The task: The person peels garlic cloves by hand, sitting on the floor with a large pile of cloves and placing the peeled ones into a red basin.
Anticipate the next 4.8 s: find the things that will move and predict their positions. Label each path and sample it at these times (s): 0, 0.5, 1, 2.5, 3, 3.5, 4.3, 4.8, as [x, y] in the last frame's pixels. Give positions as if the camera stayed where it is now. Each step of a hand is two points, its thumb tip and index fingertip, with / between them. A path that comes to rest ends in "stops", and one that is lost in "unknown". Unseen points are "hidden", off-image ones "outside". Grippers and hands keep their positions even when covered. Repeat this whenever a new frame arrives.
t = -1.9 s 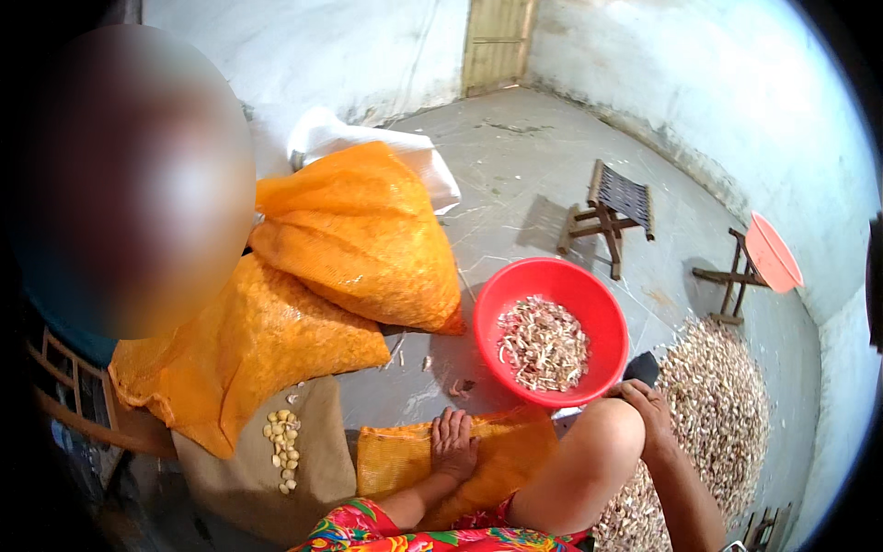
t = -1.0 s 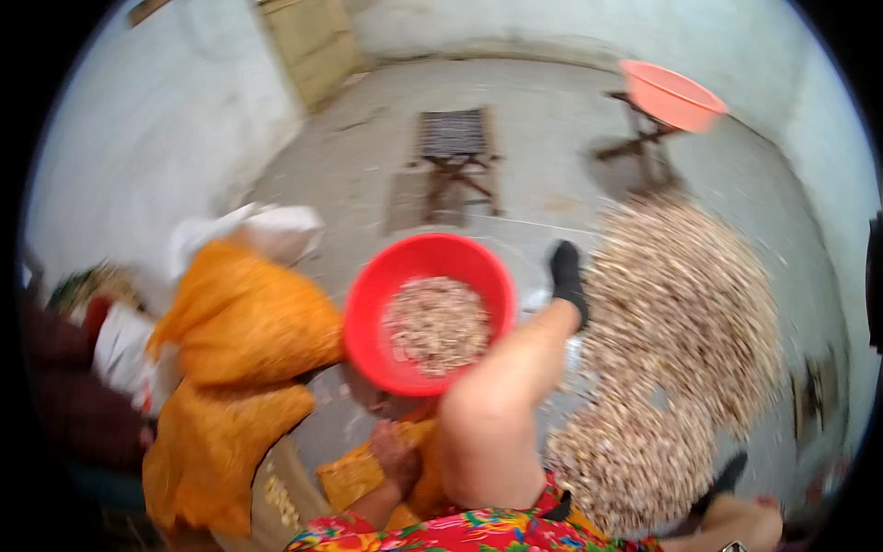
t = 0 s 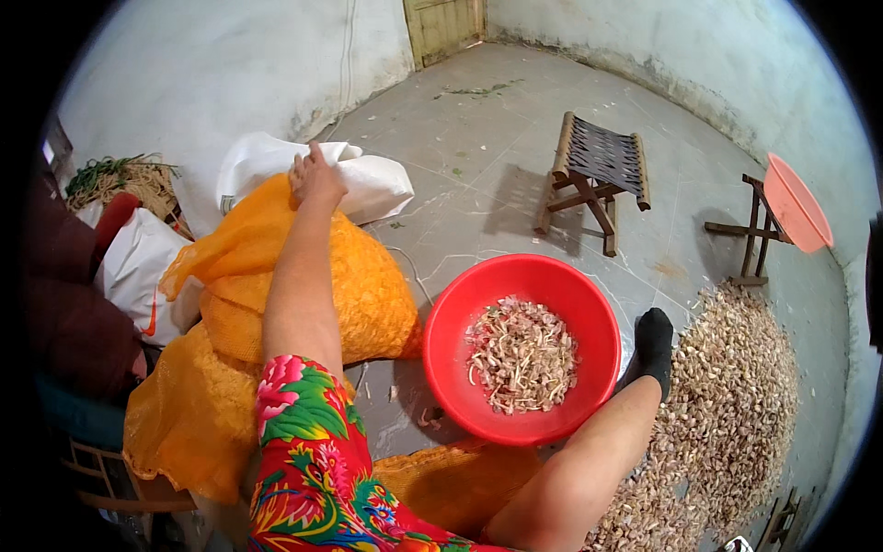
white woven sack: [331, 177] [377, 157] [591, 32] [566, 272] [558, 261] [526, 238] [609, 286] [602, 255]
left hand: [342, 186]/[318, 149] [323, 129]/[312, 133] unknown
right hand: [741, 530]/[744, 526] outside unknown

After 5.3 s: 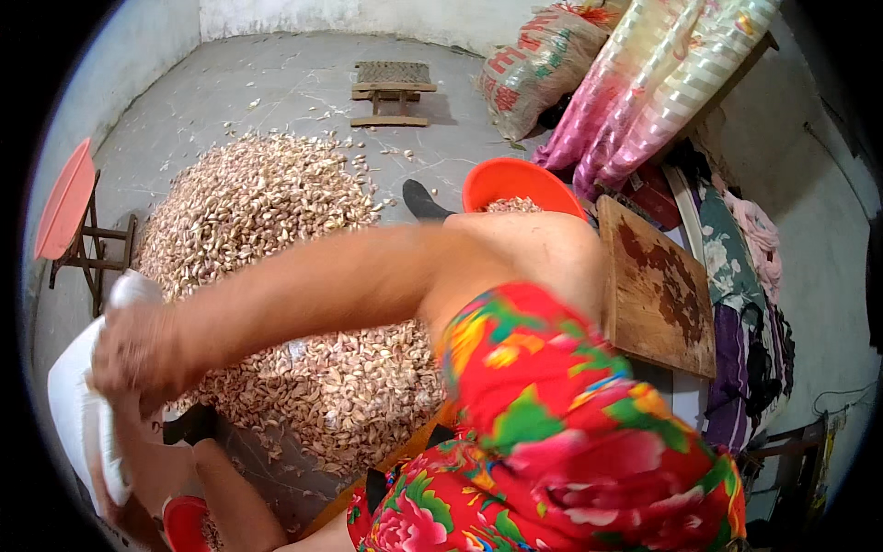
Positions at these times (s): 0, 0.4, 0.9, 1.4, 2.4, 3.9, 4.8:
white woven sack: [94, 407] [86, 431] [91, 445] [93, 437] [224, 130] [285, 121] [439, 126]
orange-red plastic basin: [521, 204] [513, 218] [505, 216] [425, 179] [395, 159] [534, 200] [534, 200]
left hand: [148, 471]/[118, 440] [210, 416]/[193, 378] [215, 412]/[199, 377] [197, 421]/[179, 388] [155, 182]/[171, 131] [238, 168]/[254, 125] [384, 167]/[421, 138]
right hand: [146, 408]/[122, 387] [477, 209]/[479, 191] [483, 254]/[481, 252] [407, 228]/[407, 225] [417, 173]/[469, 127] [479, 200]/[433, 212] [493, 154]/[479, 137]

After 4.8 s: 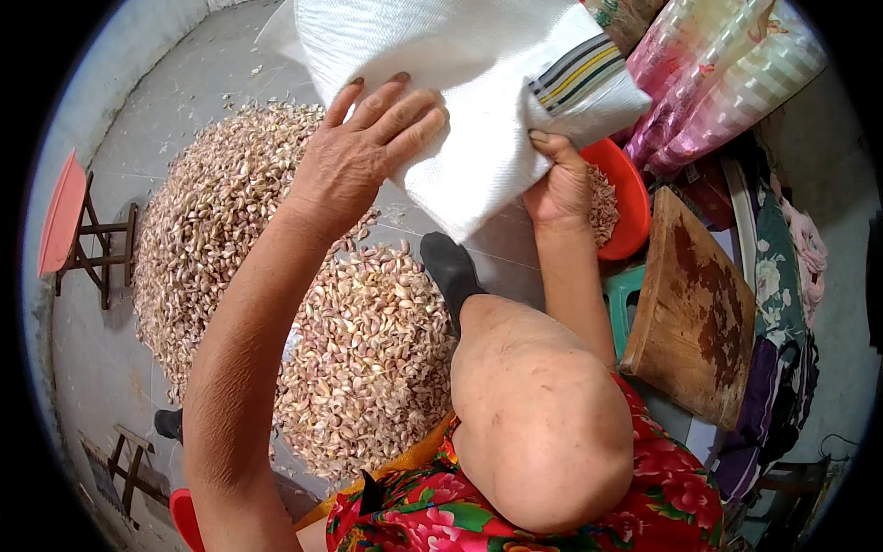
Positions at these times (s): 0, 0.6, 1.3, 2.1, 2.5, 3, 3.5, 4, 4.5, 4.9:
white woven sack: [462, 97] [449, 125] [484, 124] [496, 185] [496, 202] stops
orange-red plastic basin: [607, 200] [607, 200] [607, 200] [607, 200] [607, 200] [607, 200] [598, 177] [579, 146] [336, 214] [314, 247]
left hand: [384, 155]/[433, 116] [189, 470]/[184, 450] outside [176, 503]/[171, 493] [214, 495]/[210, 487] [212, 494]/[209, 484] [211, 487]/[208, 478] [216, 498]/[214, 492] [288, 436]/[273, 427] [302, 423]/[281, 421]
right hand: [538, 139]/[520, 112] [477, 185]/[488, 173] [479, 174]/[489, 168] [461, 261]/[458, 255] [531, 265]/[532, 261] [574, 250]/[583, 252] [584, 212]/[574, 207] [591, 220]/[571, 197] [400, 257]/[399, 230] [392, 285]/[390, 281]

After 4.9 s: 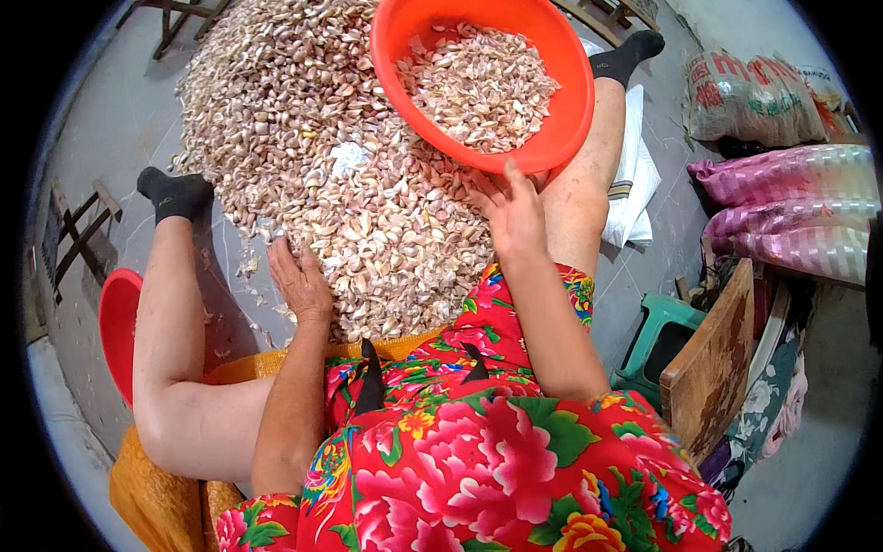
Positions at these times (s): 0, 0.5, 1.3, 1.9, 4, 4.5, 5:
handful of garlic cloves: hidden [388, 218] [480, 79] hidden hidden hidden hidden
left hand: [308, 251]/[284, 237] [360, 229]/[351, 211] [377, 39]/[392, 26] [334, 193]/[334, 180] [398, 244]/[396, 234] [390, 244]/[385, 241] [354, 231]/[355, 223]
right hand: [509, 167]/[502, 164] [386, 227]/[410, 195] [527, 79]/[515, 69] [420, 221]/[432, 207] [406, 237]/[402, 214] [420, 241]/[414, 222] [420, 203]/[412, 186]

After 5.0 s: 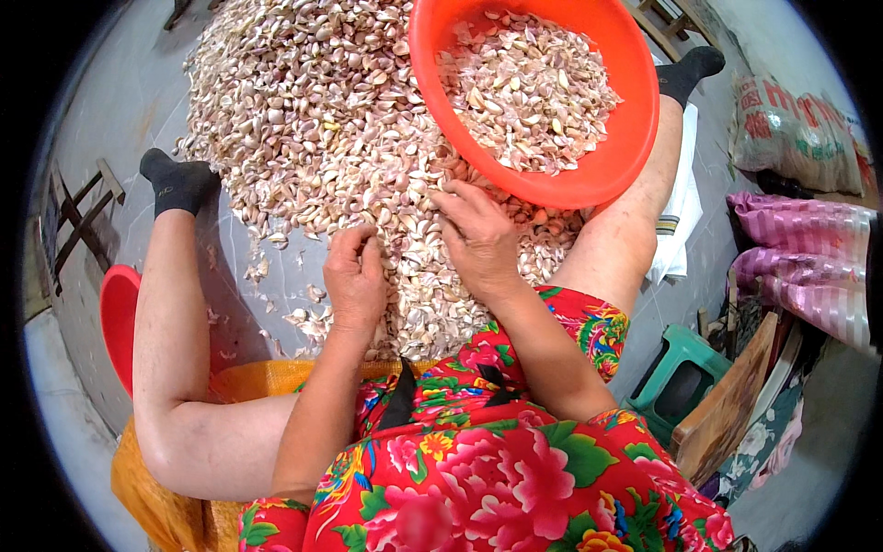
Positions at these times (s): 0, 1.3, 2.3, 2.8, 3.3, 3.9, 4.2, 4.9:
handful of garlic cloves: hidden hidden hidden hidden [427, 199] [488, 132] [537, 85] hidden
left hand: [374, 242]/[375, 234] [405, 240]/[407, 227] [420, 250]/[413, 242] [365, 206]/[364, 193] [406, 194]/[406, 180] [430, 119]/[438, 101] [468, 23]/[486, 24] [408, 252]/[414, 238]
right hand: [450, 219]/[443, 201] [439, 231]/[436, 227] [435, 235]/[432, 232] [492, 219]/[503, 209] [436, 204]/[456, 186] [467, 120]/[473, 104] [585, 67]/[583, 58] [422, 259]/[436, 233]

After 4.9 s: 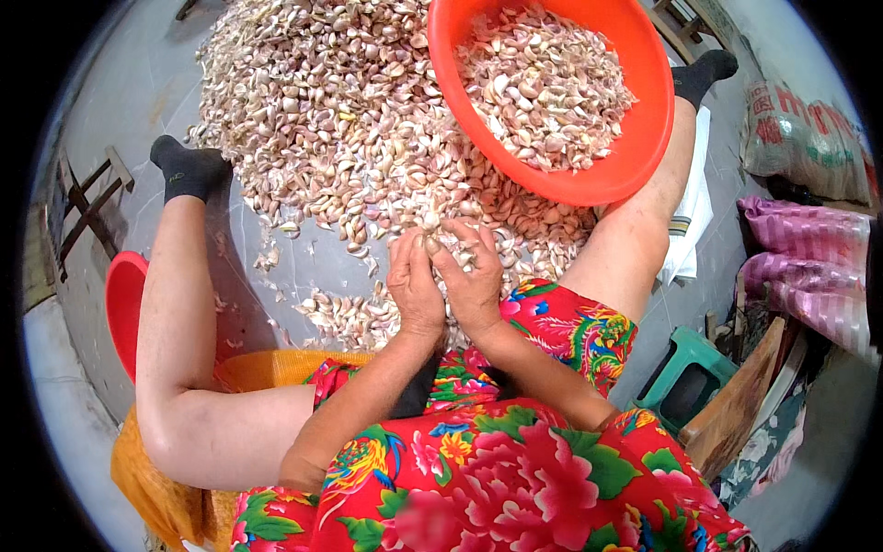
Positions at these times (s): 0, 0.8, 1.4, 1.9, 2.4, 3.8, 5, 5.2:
handful of garlic cloves: hidden hidden [461, 183] [546, 78] hidden hidden hidden hidden
garlic clove: hidden hidden hidden hidden hidden [452, 226] [458, 249] [457, 249]
left hand: [421, 244]/[427, 230] [380, 93]/[393, 84] [443, 174]/[454, 165] [530, 23]/[543, 19] [377, 187]/[385, 181] [440, 227]/[444, 217] [454, 249]/[452, 241] [454, 252]/[448, 246]
right hand: [435, 251]/[450, 226] [558, 200]/[572, 179] [460, 179]/[468, 167] [562, 44]/[560, 27] [454, 181]/[455, 166] [468, 243]/[465, 228] [465, 258]/[466, 241] [465, 262]/[462, 244]

